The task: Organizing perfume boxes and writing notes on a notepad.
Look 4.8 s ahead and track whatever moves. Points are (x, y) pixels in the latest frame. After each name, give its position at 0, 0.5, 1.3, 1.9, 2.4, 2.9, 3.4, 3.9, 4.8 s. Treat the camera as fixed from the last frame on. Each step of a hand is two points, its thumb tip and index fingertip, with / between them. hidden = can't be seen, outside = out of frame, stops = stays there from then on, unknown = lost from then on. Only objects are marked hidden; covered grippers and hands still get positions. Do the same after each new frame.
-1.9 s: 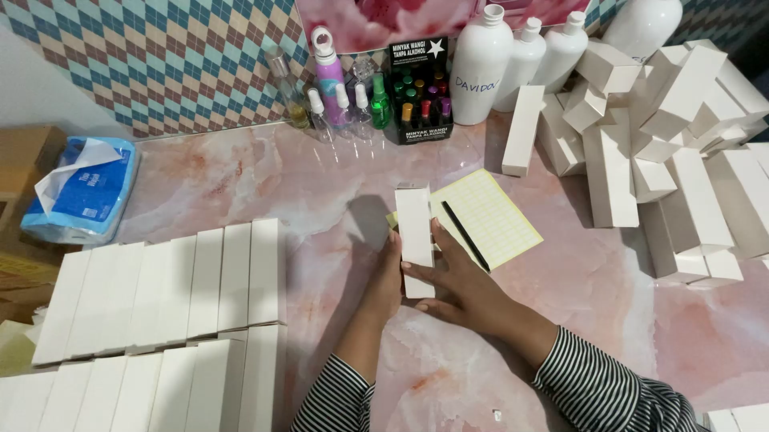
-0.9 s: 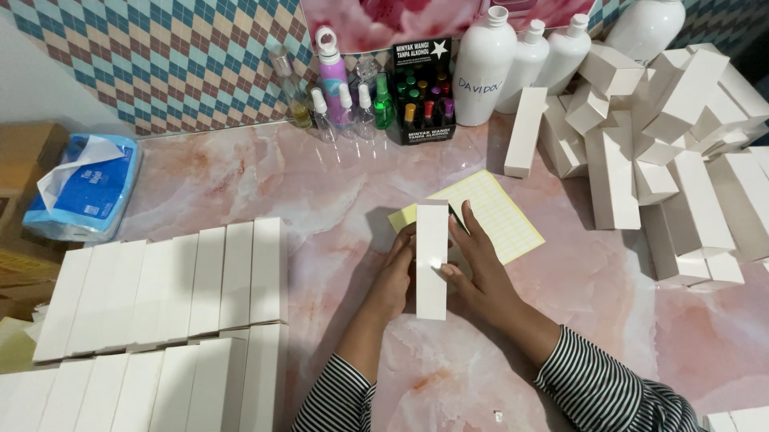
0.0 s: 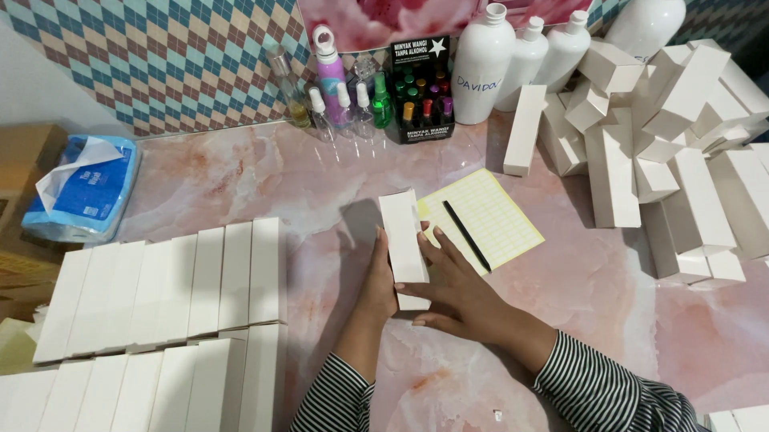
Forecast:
long white perfume box: (405, 250) (396, 235) (421, 244) (425, 244) (425, 245) (391, 239) (415, 248) (387, 233) (428, 242)
left hand: (385, 227)/(421, 219) (419, 245)/(389, 220) (426, 252)/(423, 227) (423, 256)/(420, 226) (426, 259)/(420, 226) (378, 231)/(384, 214) (409, 234)/(414, 217) (371, 220)/(381, 205) (445, 263)/(413, 232)
right hand: (410, 323)/(394, 288) (424, 290)/(427, 238) (436, 280)/(457, 237) (435, 276)/(454, 235) (439, 279)/(458, 242) (414, 313)/(418, 249) (418, 319)/(420, 249) (420, 322)/(404, 272) (452, 256)/(458, 227)

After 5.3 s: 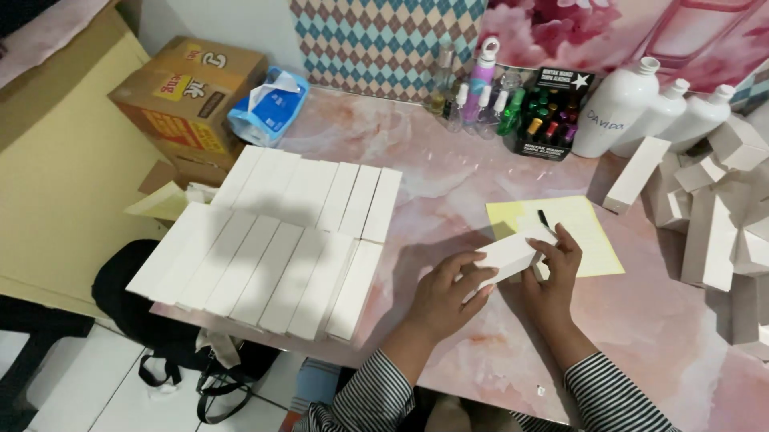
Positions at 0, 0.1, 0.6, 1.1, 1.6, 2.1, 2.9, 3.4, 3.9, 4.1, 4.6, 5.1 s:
long white perfume box: (505, 258) (487, 269) (389, 298) (358, 288) (348, 289) (349, 289) (366, 269) (366, 270) (360, 267) (358, 275) (358, 276) (344, 276)
left hand: (489, 285)/(493, 273) (463, 305)/(470, 296) (373, 347)/(379, 345) (354, 342)/(359, 346) (363, 347)/(374, 333) (368, 347)/(377, 330) (470, 348)/(482, 332) (430, 317)/(447, 310) (375, 325)/(366, 312) (364, 327)/(367, 315) (352, 330)/(365, 316) (407, 360)/(413, 352)
right hand: (528, 259)/(534, 243) (506, 271)/(506, 253) (421, 300)/(407, 279) (377, 285)/(364, 262) (368, 287)/(356, 255) (365, 287)/(362, 249) (468, 329)/(450, 303) (464, 303)/(450, 277) (372, 294)/(367, 235) (364, 301)/(365, 243) (363, 299)/(365, 246) (427, 315)/(428, 259)

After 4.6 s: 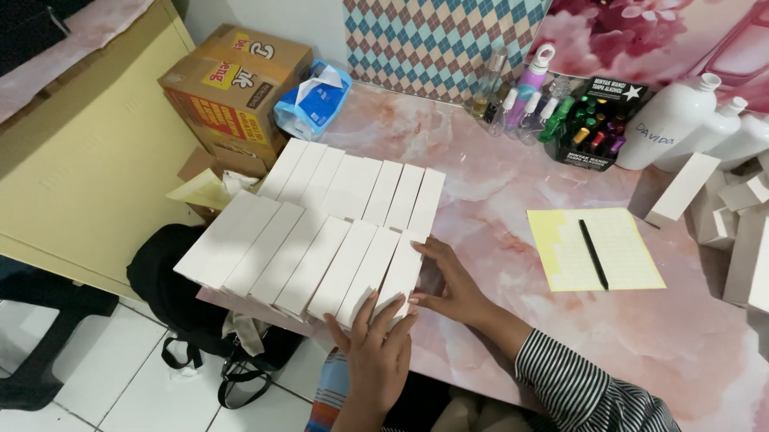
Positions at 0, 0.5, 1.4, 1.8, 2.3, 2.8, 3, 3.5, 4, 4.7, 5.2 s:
long white perfume box: outside outside outside outside outside (707, 188) (597, 205) (518, 188) (512, 181) (524, 183) (525, 183)
black pen: (594, 254) (594, 254) (594, 254) (594, 254) (594, 254) (594, 254) (594, 254) (597, 246) (567, 253) (597, 265) (595, 266)
yellow label sheet: (595, 250) (595, 250) (595, 250) (595, 250) (595, 250) (595, 250) (595, 250) (596, 249) (568, 261) (582, 261) (582, 261)
left hand: (403, 327)/(417, 315) (463, 361)/(469, 354) (575, 332)/(574, 296) outside outside (722, 219)/(696, 174) (602, 217)/(572, 193) (522, 205)/(520, 197) (517, 198)/(512, 191) (529, 194)/(523, 192) (531, 195)/(523, 193)
right hand: (412, 298)/(417, 245) (483, 318)/(490, 263) (611, 322)/(587, 311) outside outside (644, 260)/(645, 244) (571, 278)/(570, 266) (578, 263)/(597, 244) (584, 269)/(591, 266) (549, 247)/(562, 256) (550, 252)/(569, 261)

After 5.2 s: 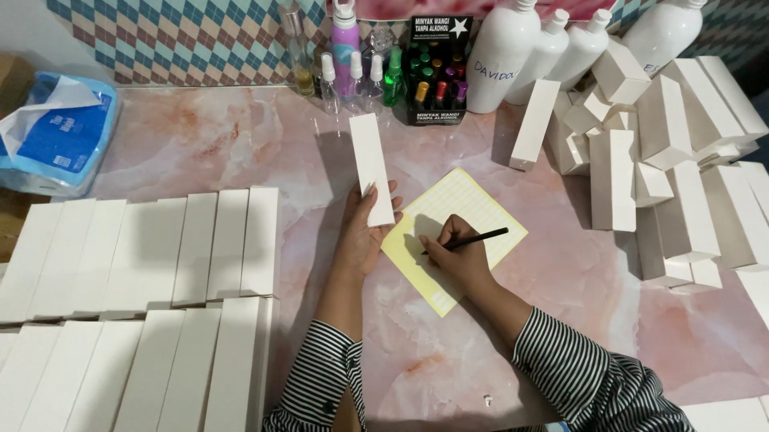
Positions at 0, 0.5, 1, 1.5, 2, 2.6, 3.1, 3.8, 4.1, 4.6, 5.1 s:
long white perfume box: (371, 169) (371, 170) (368, 175) (399, 188) (410, 186) stops
left hand: (375, 187)/(372, 182) (373, 187)/(372, 183) (395, 200)/(379, 183) (414, 221)/(391, 189) (420, 219)/(392, 187) stops

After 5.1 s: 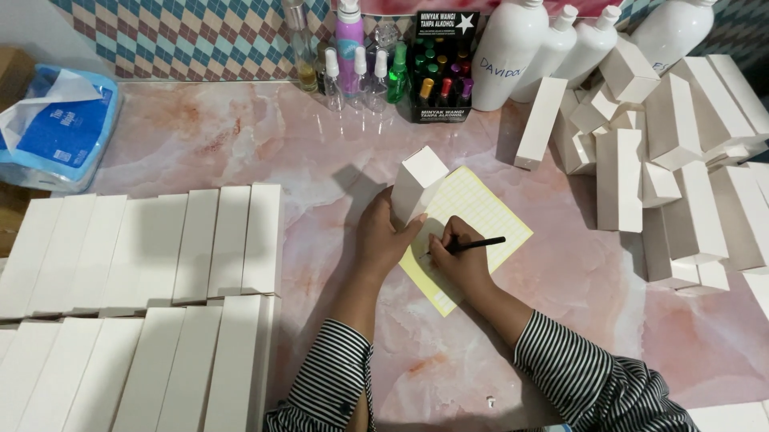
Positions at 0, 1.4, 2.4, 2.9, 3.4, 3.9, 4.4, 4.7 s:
long white perfume box: (417, 185) (415, 186) (417, 187) (414, 189) (419, 213) (426, 219) stops
black pen: (470, 245) (475, 215) (500, 203) stops
small white label sticker: hidden (427, 255) (426, 256) (425, 256) (455, 225) stops
left hand: (427, 218)/(399, 187) (427, 218)/(399, 187) (428, 219)/(400, 187) (422, 216)/(399, 185) (406, 226)/(402, 185) stops
right hand: (428, 243)/(442, 249) (456, 231)/(459, 207) (430, 248)/(434, 252) (437, 244)/(435, 248) (474, 229)/(476, 225) (456, 234)/(464, 231) (455, 233)/(466, 233) (453, 234)/(470, 227)

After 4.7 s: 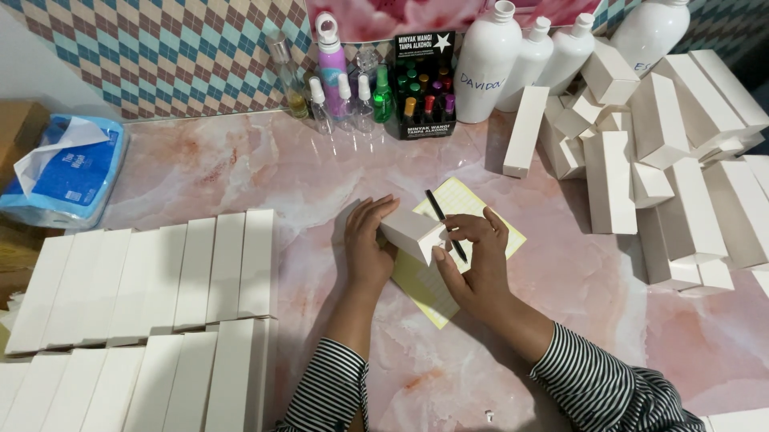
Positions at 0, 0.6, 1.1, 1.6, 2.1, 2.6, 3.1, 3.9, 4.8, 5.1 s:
long white perfume box: (412, 234) (409, 231) (392, 196) (433, 220) (445, 221) (436, 251) (428, 267) (405, 219) (400, 224) (408, 229)
small white label sticker: (437, 244) (430, 241) (383, 173) (409, 202) (437, 235) (468, 272) hidden hidden hidden hidden
left hand: (399, 239)/(395, 205) (398, 242)/(390, 202) (416, 231)/(390, 200) (417, 223)/(418, 245) (400, 216)/(416, 206) (398, 216)/(393, 191) (401, 223)/(411, 206) (407, 228)/(402, 209) (393, 216)/(393, 194) (412, 228)/(415, 219)
right hand: (436, 247)/(452, 240) (431, 264)/(427, 235) (425, 258)/(426, 218) (436, 248)/(440, 209) (466, 224)/(504, 203) (423, 271)/(458, 231) (421, 257)/(409, 231) (418, 262)/(432, 210) (434, 279)/(414, 245) (422, 263)/(424, 222)

